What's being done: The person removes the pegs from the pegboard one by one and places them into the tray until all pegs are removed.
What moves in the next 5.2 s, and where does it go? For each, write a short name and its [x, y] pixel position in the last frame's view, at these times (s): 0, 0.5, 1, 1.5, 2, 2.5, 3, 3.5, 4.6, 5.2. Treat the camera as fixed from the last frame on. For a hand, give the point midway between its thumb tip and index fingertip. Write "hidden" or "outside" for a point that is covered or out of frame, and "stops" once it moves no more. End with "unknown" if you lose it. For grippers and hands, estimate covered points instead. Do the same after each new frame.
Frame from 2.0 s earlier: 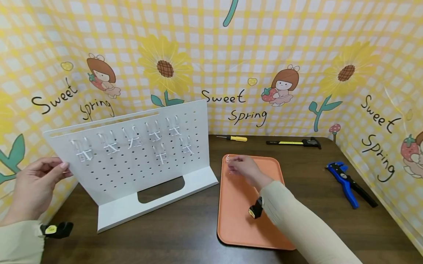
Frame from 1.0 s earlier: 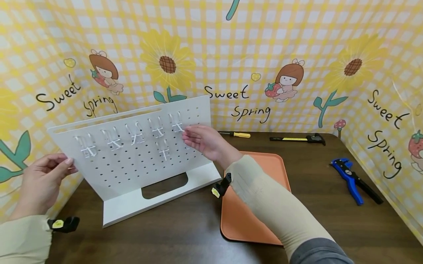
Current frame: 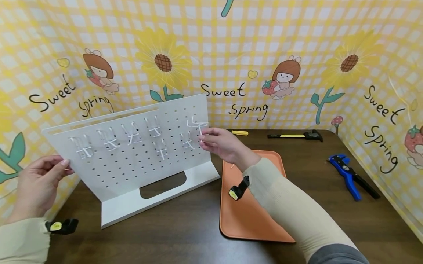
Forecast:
white wire peg hook: [198, 125] [235, 137] [248, 150] [242, 154] stops
white wire peg hook: [154, 128] [154, 128] [154, 128] [154, 128] [154, 128] [154, 128] [154, 128] [154, 128] [162, 125] [225, 129]
right hand: [194, 136] [228, 146] [241, 156] [234, 160] [235, 162] [224, 154] [182, 137] [164, 132] [162, 137] [220, 138]

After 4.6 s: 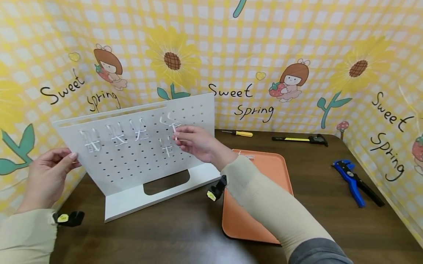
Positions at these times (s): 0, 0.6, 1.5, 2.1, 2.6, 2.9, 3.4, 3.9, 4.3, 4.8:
white wire peg hook: [170, 123] [231, 129] [257, 153] [255, 156] stops
right hand: [168, 134] [225, 138] [249, 159] [246, 163] [244, 159] [223, 143] [173, 137] [143, 139] [132, 138] [129, 141]

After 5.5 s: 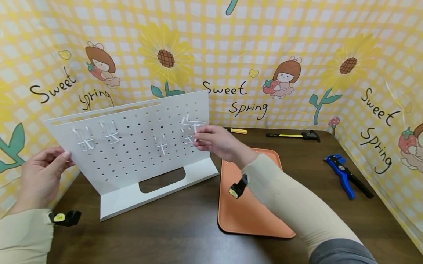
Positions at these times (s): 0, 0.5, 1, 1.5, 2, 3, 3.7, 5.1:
white wire peg hook: [192, 123] [240, 129] [260, 144] [258, 150] [258, 152] hidden [257, 155] [257, 155]
white wire peg hook: [111, 134] [111, 134] [111, 134] [111, 134] [111, 134] [111, 134] [111, 134] [140, 125]
right hand: [189, 136] [233, 139] [252, 151] [251, 156] [250, 159] [197, 127] [132, 128] [136, 140]

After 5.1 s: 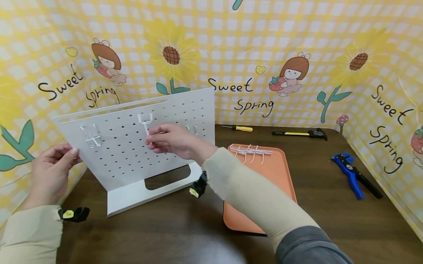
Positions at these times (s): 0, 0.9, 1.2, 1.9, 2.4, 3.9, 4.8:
white wire peg hook: [145, 122] [245, 125] [261, 128] [272, 138] [271, 148] hidden [270, 152]
right hand: [142, 138] [237, 136] [248, 138] [263, 148] [262, 155] [235, 137] [129, 128]

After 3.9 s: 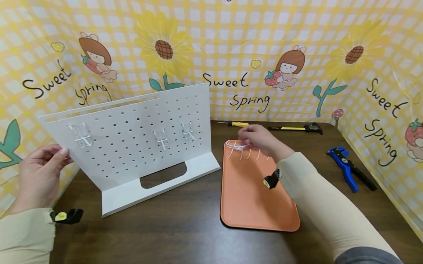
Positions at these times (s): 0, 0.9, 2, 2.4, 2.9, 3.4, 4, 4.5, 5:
white wire peg hook: [83, 136] [83, 136] [95, 138] [160, 141] [222, 143] [236, 160] [235, 164] [233, 166] [233, 166]
right hand: [231, 134] [121, 127] [101, 147] [162, 150] [218, 152] [230, 169] [228, 170] [229, 171] [208, 156]

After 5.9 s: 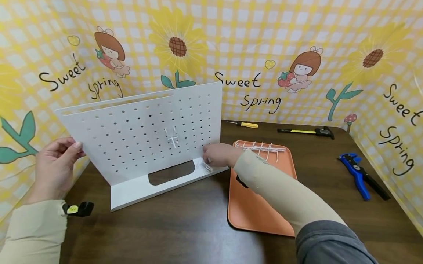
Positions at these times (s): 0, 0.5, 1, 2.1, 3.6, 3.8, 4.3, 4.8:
white wire peg hook: [206, 164] [225, 146] [252, 151] [255, 165] stops
white wire peg hook: [172, 137] [172, 137] [172, 137] [172, 137] [172, 137] [172, 138] [172, 138] [198, 136]
right hand: [203, 162] [220, 152] [246, 155] [249, 170] [169, 143] [167, 145] [164, 147] [192, 147]

